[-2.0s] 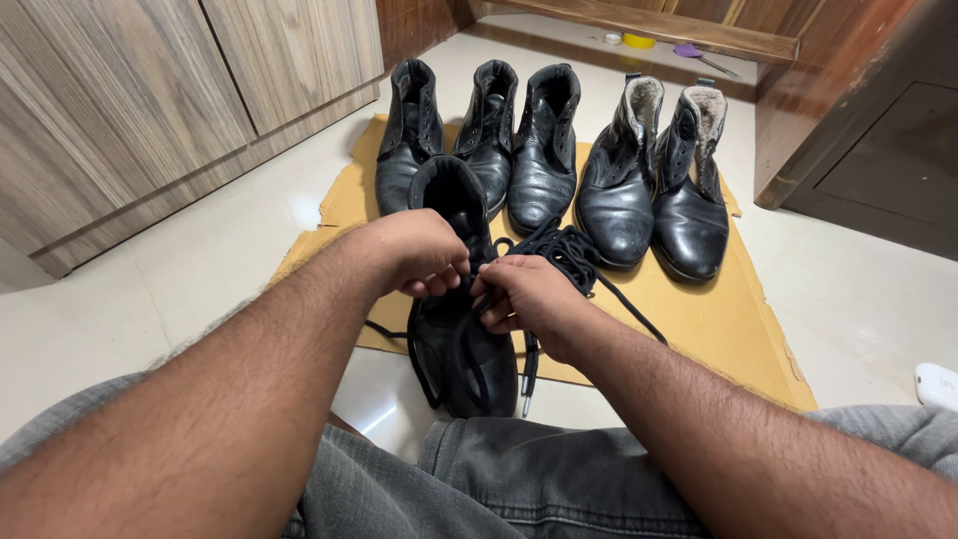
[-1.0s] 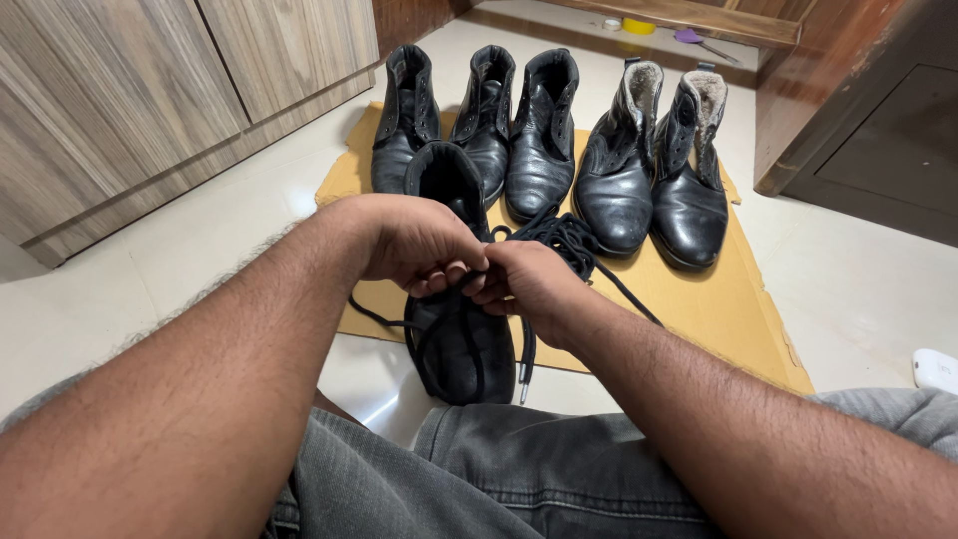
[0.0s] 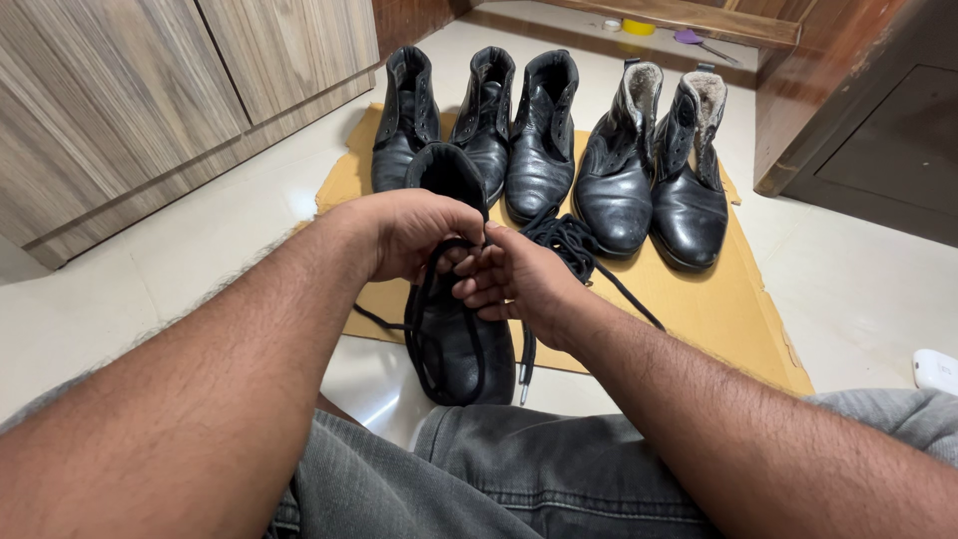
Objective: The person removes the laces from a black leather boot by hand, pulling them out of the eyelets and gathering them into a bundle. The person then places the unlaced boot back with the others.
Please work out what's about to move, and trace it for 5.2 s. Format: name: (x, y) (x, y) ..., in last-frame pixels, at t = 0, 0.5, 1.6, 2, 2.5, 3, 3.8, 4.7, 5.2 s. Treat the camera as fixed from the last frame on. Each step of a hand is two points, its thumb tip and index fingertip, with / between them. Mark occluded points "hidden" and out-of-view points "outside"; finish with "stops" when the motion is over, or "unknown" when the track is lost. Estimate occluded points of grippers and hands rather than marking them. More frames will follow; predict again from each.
black shoelace: (446, 299) (469, 311) (461, 320) (455, 323) (441, 318) (441, 318) (444, 310) (449, 319) (447, 318)
left hand: (479, 244)/(470, 248) (481, 234)/(467, 257) (489, 245)/(474, 252) (488, 235)/(467, 262) (454, 261)/(445, 260) (447, 268)/(447, 270) (466, 285)/(458, 276) (446, 286)/(416, 280) (461, 277)/(446, 281)
right hand: (493, 224)/(467, 276) (487, 247)/(474, 277) (474, 267)/(465, 288) (454, 277)/(442, 291) (474, 280)/(466, 265) (482, 312)/(473, 263) (491, 309)/(481, 285) (483, 291)/(498, 296) (500, 280)/(498, 269)

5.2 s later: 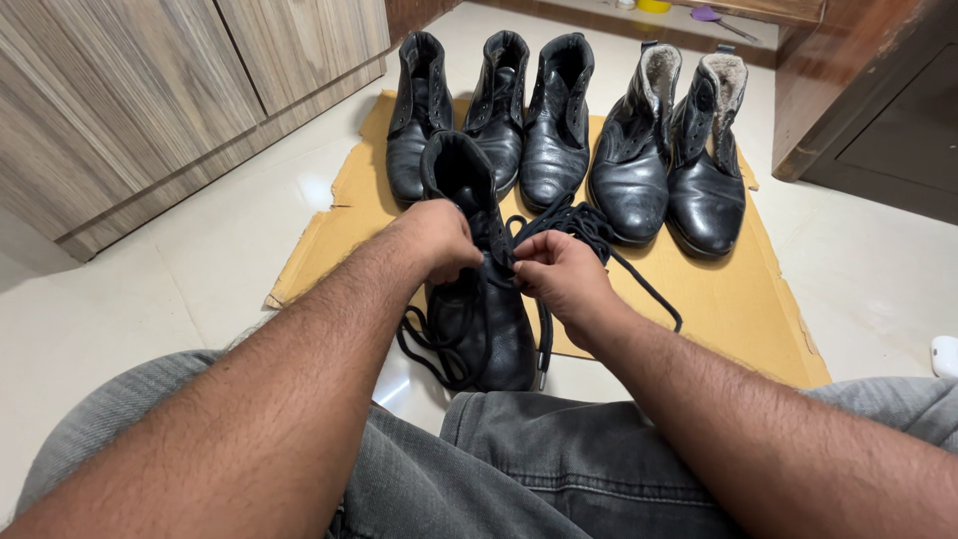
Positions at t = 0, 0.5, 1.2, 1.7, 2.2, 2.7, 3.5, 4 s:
black shoelace: (464, 304) (453, 302) (429, 262) (428, 267) (468, 282) (497, 274) (507, 279) (506, 270)
left hand: (478, 263)/(463, 267) (455, 170)/(442, 212) (372, 170)/(377, 176) (369, 180)/(333, 152) (489, 236)/(492, 255) (507, 240)/(504, 252) (524, 257)/(516, 259) (504, 243)/(493, 271)
right hand: (517, 266)/(515, 254) (523, 264)/(515, 255) (524, 266)/(519, 262) (524, 272)/(528, 264) (521, 248)/(518, 257) (511, 249)/(511, 253) (523, 239)/(512, 240) (524, 258)/(521, 260)

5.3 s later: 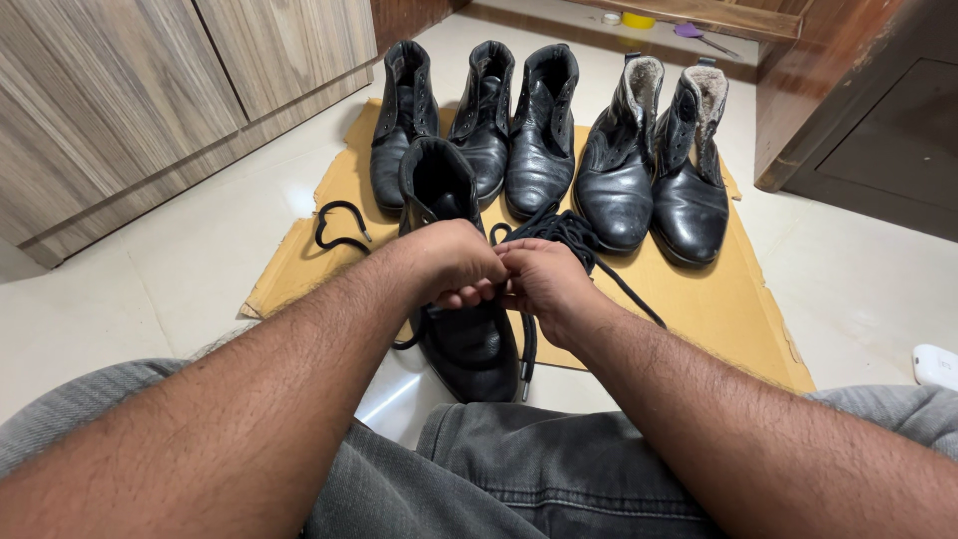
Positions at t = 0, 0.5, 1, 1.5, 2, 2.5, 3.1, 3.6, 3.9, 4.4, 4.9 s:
black shoelace: (497, 296) (503, 295) (504, 303) (508, 295) (508, 295) (502, 301) (514, 312) stops
left hand: (497, 283)/(493, 289) (488, 267)/(483, 278) (503, 284)/(502, 292) (486, 272)/(477, 287) (487, 258)/(484, 273) (479, 265)/(471, 283) (500, 301)/(491, 302) (486, 262)/(484, 275) (489, 266)/(476, 274) (509, 290)/(505, 292) (499, 264)/(483, 287)
right hand: (503, 257)/(492, 257) (497, 273)/(497, 272) (499, 254)/(492, 271) (497, 264)/(496, 270) (490, 268)/(489, 277) (502, 257)/(503, 280) (498, 269)/(494, 275) (490, 261)/(491, 268) (496, 255)/(496, 264) (501, 256)/(491, 263) (506, 265)/(502, 264)

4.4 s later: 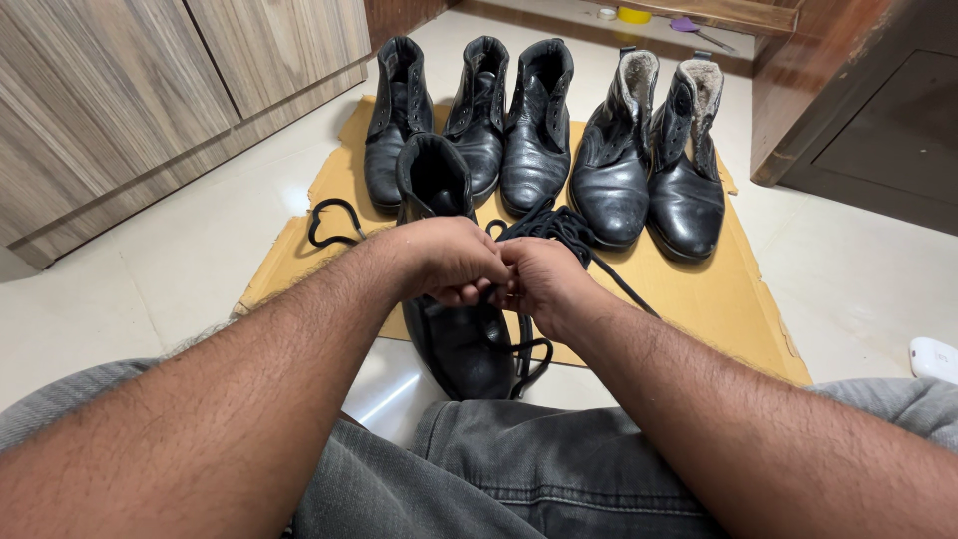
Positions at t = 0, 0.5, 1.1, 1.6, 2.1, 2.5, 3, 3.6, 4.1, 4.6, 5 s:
black shoelace: (513, 314) (515, 310) (516, 320) (515, 311) (513, 312) (506, 308) (492, 316) (506, 306) (487, 315) (483, 296) (498, 266)
left hand: (504, 287)/(500, 288) (494, 261)/(478, 284) (483, 263)/(474, 283) (476, 269)/(480, 279) (484, 260)/(480, 271) (452, 261)/(442, 268) (444, 301)/(430, 315) (416, 283)/(402, 292) (474, 306)/(471, 303) (460, 274)/(450, 278) (454, 256)/(461, 256)
right hand: (496, 252)/(486, 259) (501, 262)/(497, 261) (492, 251)/(493, 274) (504, 262)/(500, 273) (495, 253)/(496, 265) (465, 284)/(474, 278) (466, 313)/(464, 300) (511, 258)/(509, 256) (477, 264)/(474, 277) (483, 257)/(477, 261) (518, 216)/(515, 206)

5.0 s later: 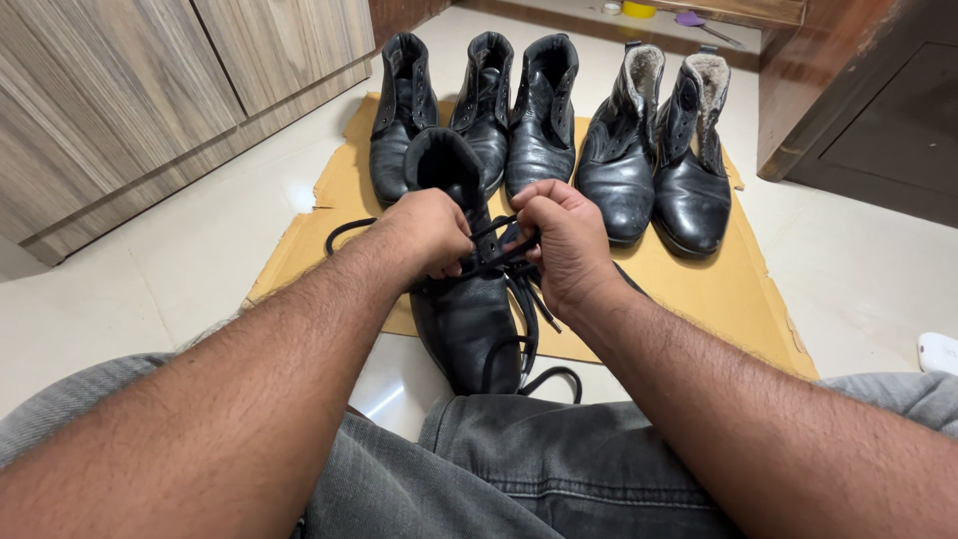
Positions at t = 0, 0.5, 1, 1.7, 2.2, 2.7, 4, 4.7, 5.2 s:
black shoelace: (506, 260) (515, 255) (520, 252) (532, 232) (525, 247) (532, 251) (519, 240) (524, 243) (519, 231)
left hand: (461, 251)/(468, 251) (526, 224)/(523, 218) (475, 233)/(493, 229) (533, 203)/(531, 200) (467, 242)/(483, 239) (453, 246)/(468, 247) (500, 189)/(491, 185) (478, 220)/(487, 216) (460, 240)/(470, 228)
right hand: (526, 211)/(523, 200) (463, 251)/(465, 250) (524, 201)/(516, 228) (467, 243)/(470, 245) (511, 211)/(504, 241) (520, 202)/(523, 209) (512, 218)/(503, 206) (542, 178)/(528, 217) (527, 196)/(522, 205)

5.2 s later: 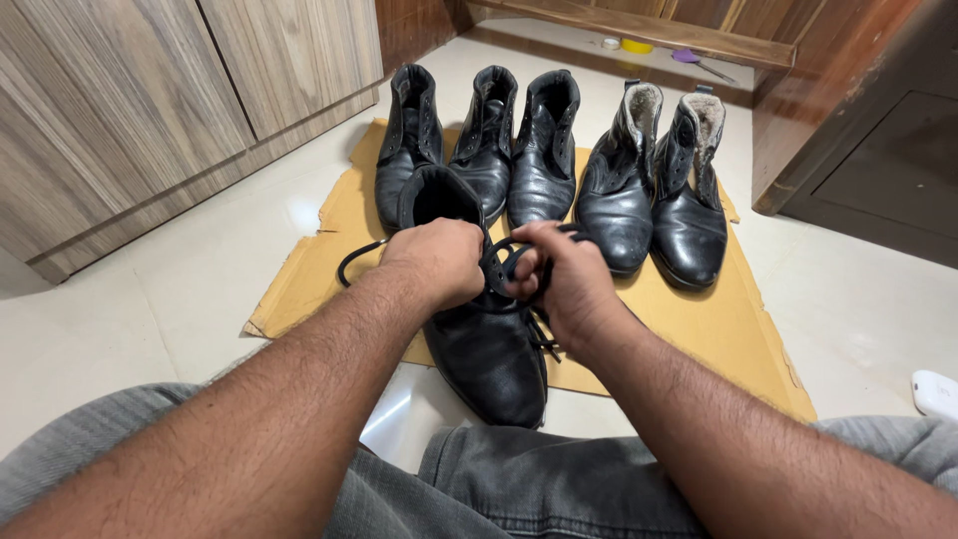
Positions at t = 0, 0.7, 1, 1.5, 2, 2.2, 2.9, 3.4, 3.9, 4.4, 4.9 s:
black shoelace: (521, 266) (522, 273) (523, 268) (513, 277) (518, 276) (517, 278) (511, 280) (533, 286) (608, 212) (599, 221) (567, 309)
left hand: (462, 274)/(472, 261) (479, 291)/(468, 266) (477, 291)/(468, 265) (467, 281)/(476, 275) (444, 296)/(448, 288) (436, 283)/(433, 278) (478, 284)/(486, 272) (485, 264)/(478, 239) (518, 277)/(493, 267) (539, 329)/(540, 329) (548, 218)/(561, 198)
right hand: (529, 233)/(523, 241) (492, 286)/(491, 260) (488, 290)/(489, 249) (484, 305)/(495, 304) (498, 276)/(508, 270) (529, 254)/(535, 249) (496, 288)/(500, 273) (547, 271)/(535, 262) (613, 168)/(609, 156) (614, 197)/(613, 178) (562, 264)/(551, 230)

